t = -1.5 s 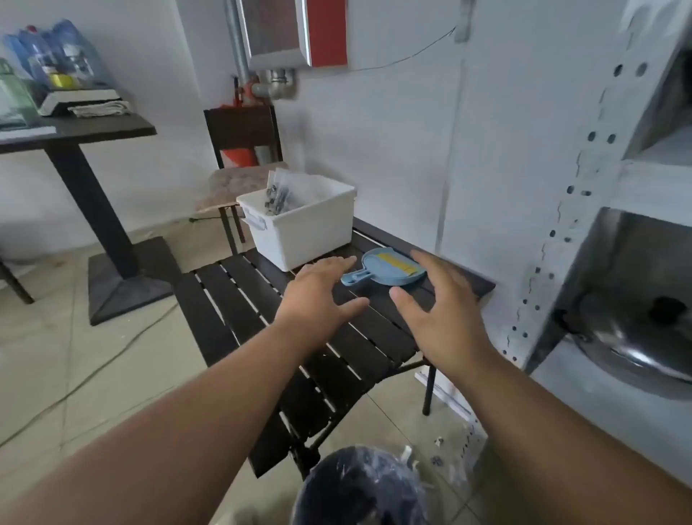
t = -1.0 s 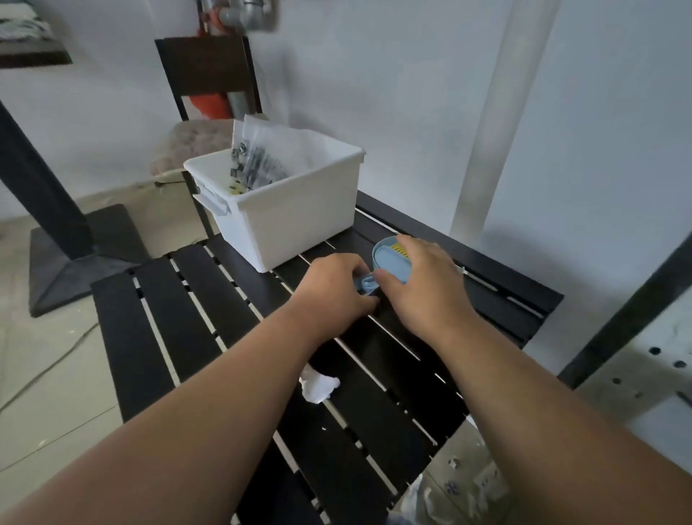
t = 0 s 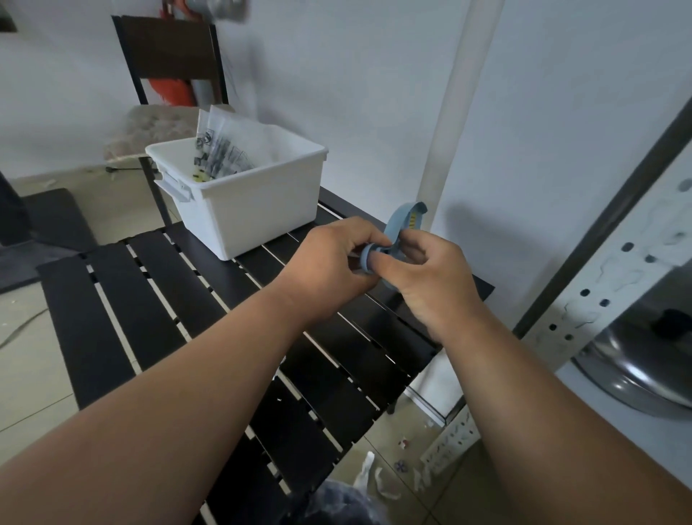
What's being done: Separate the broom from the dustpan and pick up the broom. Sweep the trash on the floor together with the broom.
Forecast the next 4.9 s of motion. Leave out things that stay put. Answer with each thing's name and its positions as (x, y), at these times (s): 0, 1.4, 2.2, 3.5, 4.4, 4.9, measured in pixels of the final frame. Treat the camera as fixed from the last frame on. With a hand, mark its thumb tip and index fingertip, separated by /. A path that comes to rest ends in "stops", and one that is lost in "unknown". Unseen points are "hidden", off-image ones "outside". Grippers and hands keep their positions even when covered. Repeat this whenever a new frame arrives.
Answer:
small blue broom with yellow bristles: (402, 233) (512, 311) (445, 489) (403, 485) (418, 513) (410, 489)
small blue dustpan: (400, 225) (356, 261) (356, 261) hidden hidden hidden
pile of torn paper scraps: (391, 475) (391, 475) (391, 475) (391, 475) outside outside
left hand: (378, 271)/(388, 247) (438, 360)/(438, 314) outside/(413, 463) (396, 500)/(380, 446) (390, 498)/(372, 450) (374, 513)/(356, 464)
right hand: (367, 254)/(383, 239) (554, 328)/(539, 319) (467, 499)/(460, 495) (417, 501)/(415, 510) (442, 518)/outside (425, 504)/(423, 519)

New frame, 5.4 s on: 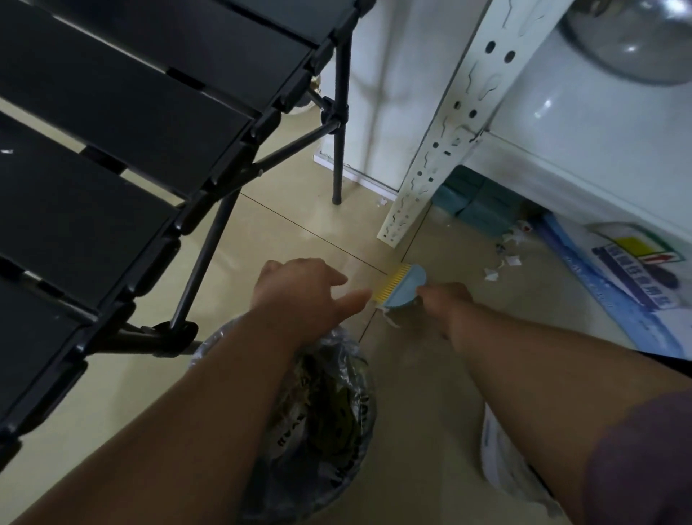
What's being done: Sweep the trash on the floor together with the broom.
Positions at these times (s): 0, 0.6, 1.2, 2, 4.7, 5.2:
small blue broom with yellow bristles: (401, 286) (378, 313) (392, 281) hidden (567, 323) (491, 319)
pile of torn paper scraps: (387, 315) (407, 276) (442, 274) stops
left hand: (372, 286)/(345, 274) (377, 286)/(352, 286) (362, 281)/(341, 293) (353, 271)/(338, 220) (513, 408)/(486, 341) (472, 430)/(441, 361)
right hand: (415, 288)/(430, 299) (390, 307)/(397, 307) (414, 291)/(419, 300) unknown

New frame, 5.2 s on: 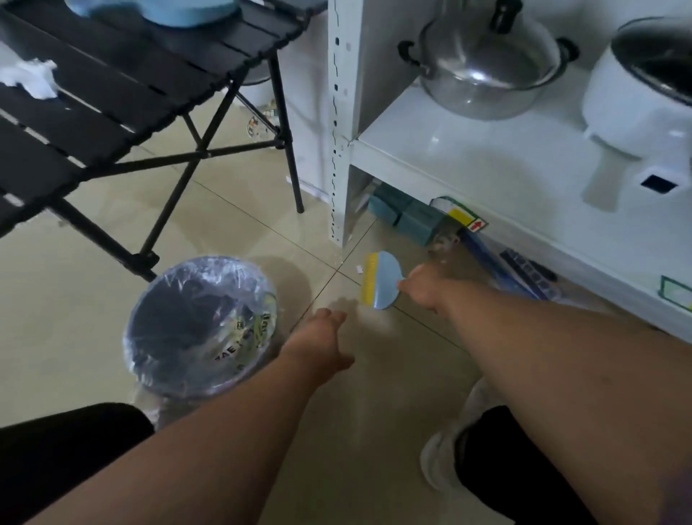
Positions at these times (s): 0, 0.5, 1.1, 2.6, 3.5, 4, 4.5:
small blue broom with yellow bristles: (381, 280) (349, 264) (418, 287) hidden hidden (443, 264) (432, 287)
pile of torn paper scraps: (378, 274) (377, 276) (418, 268) (434, 308) (434, 308) (427, 302) (428, 316)
left hand: (354, 359)/(342, 311) (329, 335)/(337, 289) (329, 344)/(354, 309) unknown
right hand: (396, 278)/(411, 280) (360, 261)/(370, 270) (434, 288)/(438, 298) unknown

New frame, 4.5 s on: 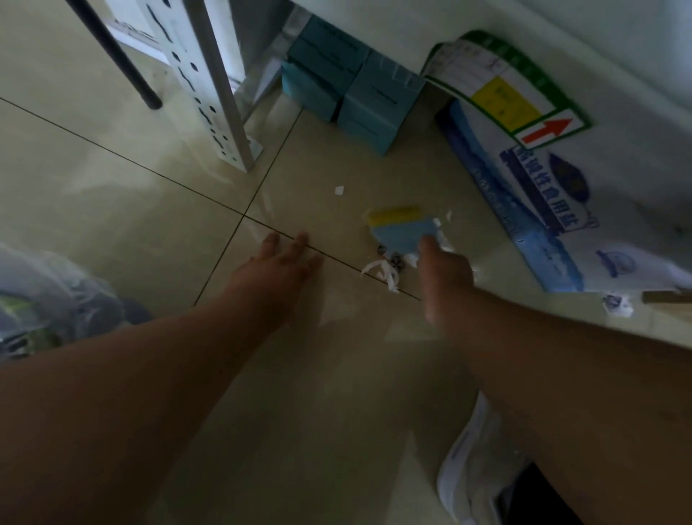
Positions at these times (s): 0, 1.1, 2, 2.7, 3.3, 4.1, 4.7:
small blue broom with yellow bristles: (401, 229) (347, 216) (548, 331) hidden outside (466, 231) (459, 299)
pile of torn paper scraps: (394, 263) (417, 272) (417, 272) (417, 272) (417, 272) (417, 272) (455, 304)
left hand: (288, 306)/(321, 244) (286, 306)/(318, 245) (347, 428)/(432, 320) unknown
right hand: (421, 242)/(414, 258) (360, 215)/(376, 234) (594, 345)/(598, 369) unknown

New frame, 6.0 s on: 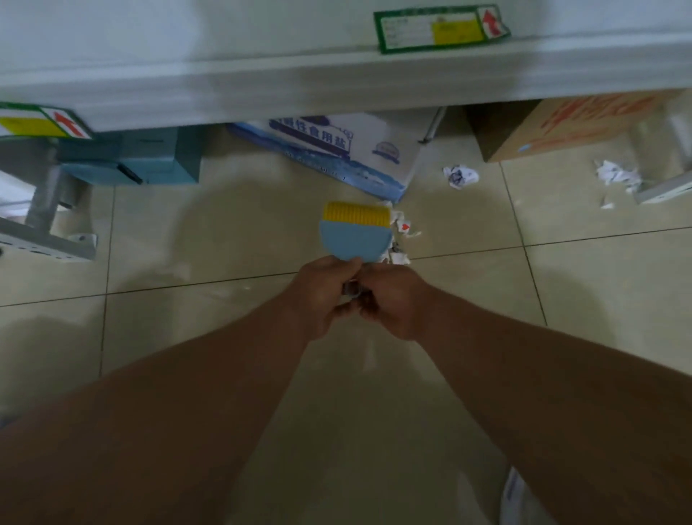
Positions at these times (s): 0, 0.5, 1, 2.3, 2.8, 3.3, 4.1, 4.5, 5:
small blue broom with yellow bristles: (356, 232) (295, 271) (321, 258) (479, 180) (465, 186) (424, 209) (413, 217) (375, 275) (448, 243)
pile of torn paper scraps: (398, 238) (398, 238) (398, 238) (398, 238) (398, 238) (398, 238) (420, 246) (406, 252) (451, 234)
crumpled printed paper ball: (461, 175) (461, 175) (461, 175) (461, 175) (459, 193) (456, 214) (452, 213) (452, 213) (487, 202)
left hand: (360, 261)/(366, 263) (288, 276)/(272, 275) (311, 277)/(299, 263) (462, 211)/(457, 191) (445, 197)/(446, 187) (395, 238)/(398, 211) (403, 238)/(397, 232) (378, 245)/(374, 252) (439, 215)/(429, 222)
right hand: (352, 274)/(343, 279) (441, 331)/(442, 339) (460, 316)/(478, 254) (464, 305)/(480, 241) stops

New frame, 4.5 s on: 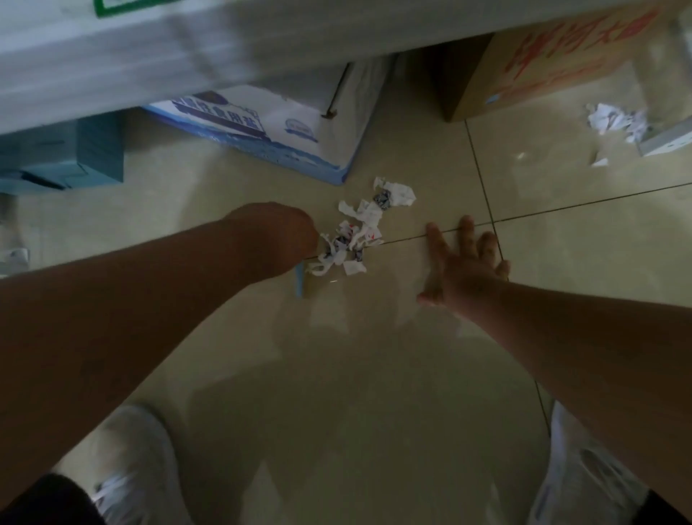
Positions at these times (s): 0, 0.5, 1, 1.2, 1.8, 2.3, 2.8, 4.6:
small blue broom with yellow bristles: (302, 277) (380, 235) (336, 187) (353, 189) (371, 242) (401, 251) (446, 237) (574, 154)
pile of torn paper scraps: (348, 242) (399, 218) (395, 213) (406, 213) (416, 207) stops
crumpled printed paper ball: (394, 194) (404, 188) (429, 185) stops
left hand: (300, 244)/(301, 249) (360, 205)/(362, 210) (315, 220)/(314, 219) (382, 206)/(378, 192) (322, 276)/(341, 247) (365, 242)/(381, 230) (432, 267)/(430, 269) (371, 285)/(365, 180)
right hand: (417, 300)/(433, 223) (419, 297)/(433, 222) (418, 299)/(433, 222) (417, 298)/(433, 221) (418, 296)/(436, 220) (419, 297)/(434, 223) (431, 272)/(414, 289) (553, 182)/(564, 180)

